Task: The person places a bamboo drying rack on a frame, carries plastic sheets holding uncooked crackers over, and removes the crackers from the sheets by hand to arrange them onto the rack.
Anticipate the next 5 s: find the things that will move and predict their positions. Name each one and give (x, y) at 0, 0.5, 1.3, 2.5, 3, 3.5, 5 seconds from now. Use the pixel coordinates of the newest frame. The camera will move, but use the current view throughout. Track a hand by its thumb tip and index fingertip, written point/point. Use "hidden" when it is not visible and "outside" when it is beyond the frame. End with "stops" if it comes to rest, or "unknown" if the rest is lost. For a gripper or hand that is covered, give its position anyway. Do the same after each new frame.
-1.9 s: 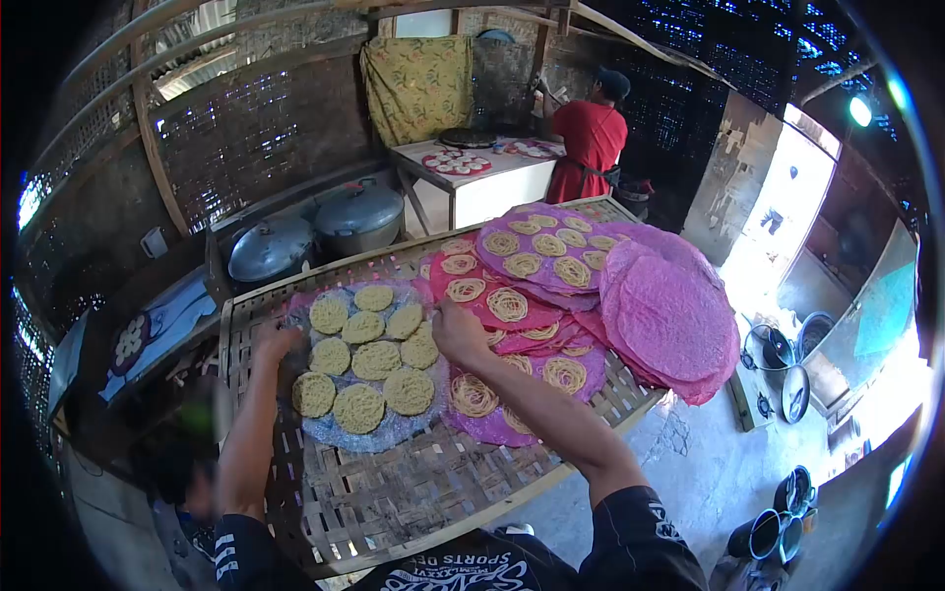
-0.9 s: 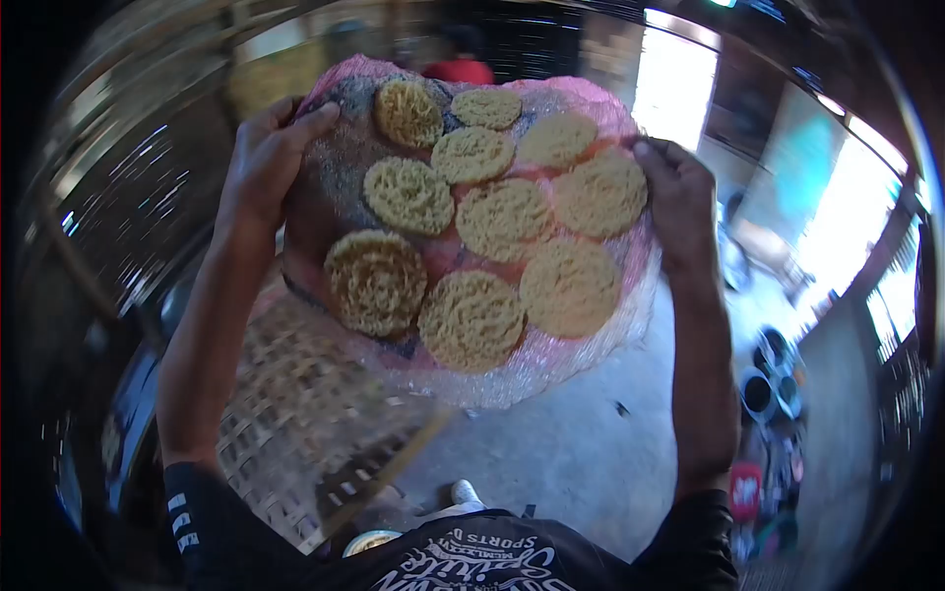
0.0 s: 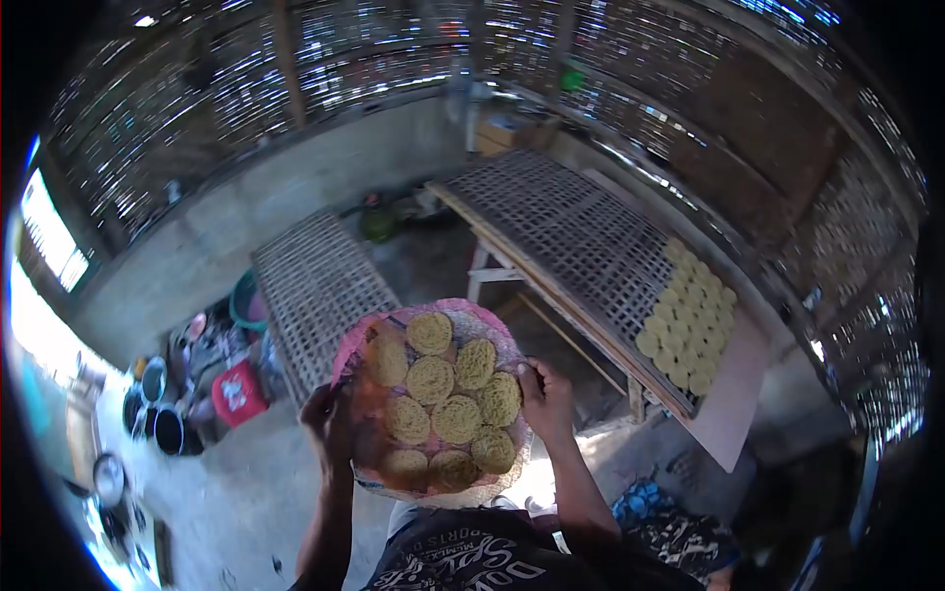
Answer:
stack of clear and pink plastic sheets: (434, 402) (543, 298) (571, 250) stops
round yellow cracker: (474, 363) (587, 280) (602, 249) (602, 249) (605, 251) (649, 268) (665, 261)
round yellow cracker: (499, 399) (591, 310) (599, 268) (599, 268) (599, 268) hidden (657, 272)
round yellow cracker: (430, 332) (565, 251) (592, 230) stops
round yellow cracker: (430, 380) (550, 274) (581, 236) stops
round yellow cracker: (456, 418) (553, 306) (579, 251) stops
round yellow cracker: (493, 449) (565, 339) (581, 273) stops
round yellow cracker: (387, 359) (530, 250) (567, 220) stops
round yellow cracker: (406, 418) (519, 290) (557, 237) stops
left hand: (342, 392)/(344, 394) (501, 237)/(500, 237) (569, 219)/(571, 210) (595, 220)/(595, 214) (600, 252)/(598, 242) (623, 257)/(624, 249) (659, 266)/(655, 261)
right hand: (523, 367)/(517, 366) (619, 298)/(617, 296) (638, 279)/(641, 275) (641, 238)/(653, 238) (626, 263)/(632, 262) (652, 263)/(648, 267) (668, 268)/(672, 267)

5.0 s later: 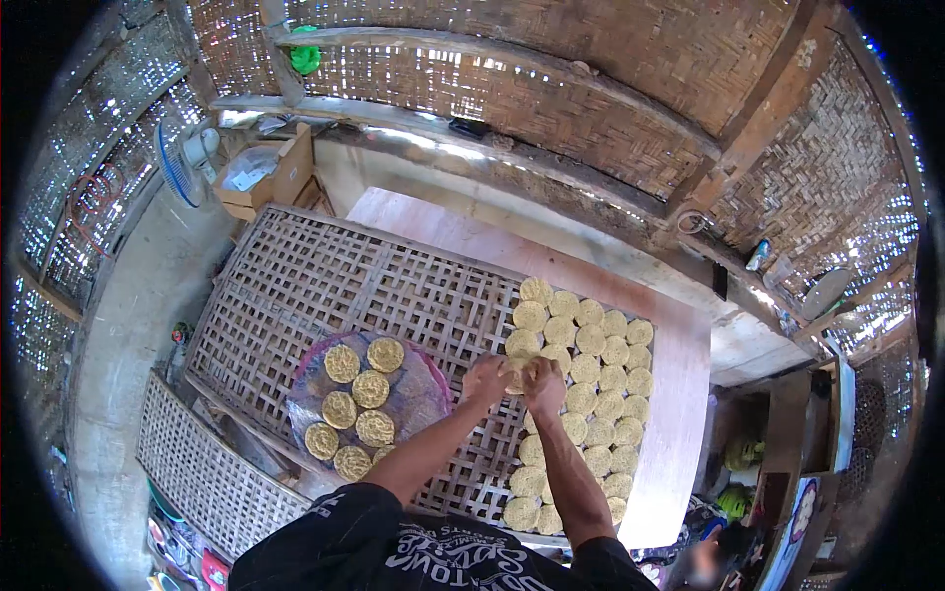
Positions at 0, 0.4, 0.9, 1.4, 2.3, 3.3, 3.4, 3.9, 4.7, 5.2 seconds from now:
round yellow cracker: (385, 355) (385, 355) (492, 409) (507, 410) stops
round yellow cracker: (371, 389) (371, 389) (371, 389) (371, 389) (461, 438) (500, 443) stops
round yellow cracker: (375, 428) (375, 428) (375, 428) (375, 428) (375, 428) hidden hidden (486, 480) (494, 477) (495, 476)
round yellow cracker: (392, 463) (392, 463) (392, 463) (392, 463) (392, 463) (392, 463) (392, 463) (392, 463) (392, 462) (354, 453)
left hand: (512, 374)/(504, 361) (379, 357)/(366, 344) (473, 409)/(472, 391) (485, 408)/(479, 394) (450, 425)/(451, 418) (384, 425)/(373, 417) (362, 418)/(355, 414) (472, 480)/(472, 467) (405, 477)/(392, 462) (356, 451)/(354, 444)
right hand: (528, 371)/(537, 363) (502, 400)/(511, 387) (494, 402)/(492, 398) (520, 410)/(530, 397) (476, 441)/(471, 431) (492, 453)/(503, 442) (491, 455)/(500, 444) (496, 481)/(499, 471) (504, 478)/(513, 466) (510, 476)/(514, 468)

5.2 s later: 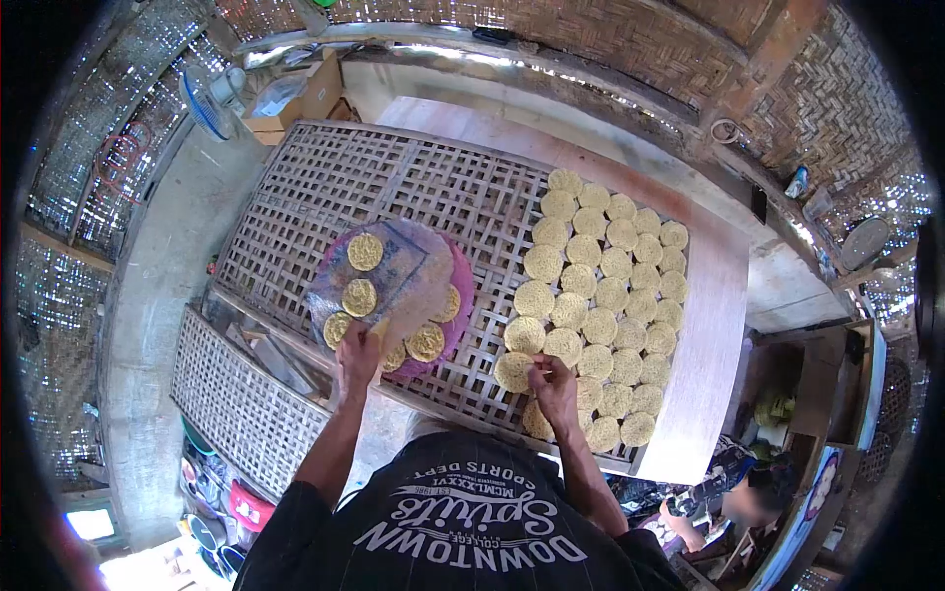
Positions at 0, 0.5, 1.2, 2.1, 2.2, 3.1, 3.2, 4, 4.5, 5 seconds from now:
round yellow cracker: (371, 341) (335, 330) (501, 407) stops
round yellow cracker: (365, 251) (365, 251) (365, 251) (364, 248) (363, 246) (531, 179) (532, 173) stops
round yellow cracker: (359, 297) (359, 297) (359, 297) (359, 297) (359, 297) (359, 297) (359, 297) (359, 297) (351, 288) (486, 219)
left hand: (370, 335)/(369, 329) (328, 338)/(328, 334) (492, 402)/(487, 393) (377, 261)/(365, 249) (373, 258)/(364, 247) (516, 168)/(518, 163) (518, 161)/(520, 156) (344, 292)/(327, 292) (350, 289)/(342, 280) (477, 211)/(476, 203)
right hand: (531, 368)/(536, 360) (509, 374)/(513, 364) (519, 404)/(523, 397) (515, 351)/(523, 339) (511, 344)/(519, 335) (539, 176)/(549, 173) (544, 173)/(551, 169) (396, 292)/(396, 281) (403, 298)/(403, 283) (494, 214)/(499, 213)

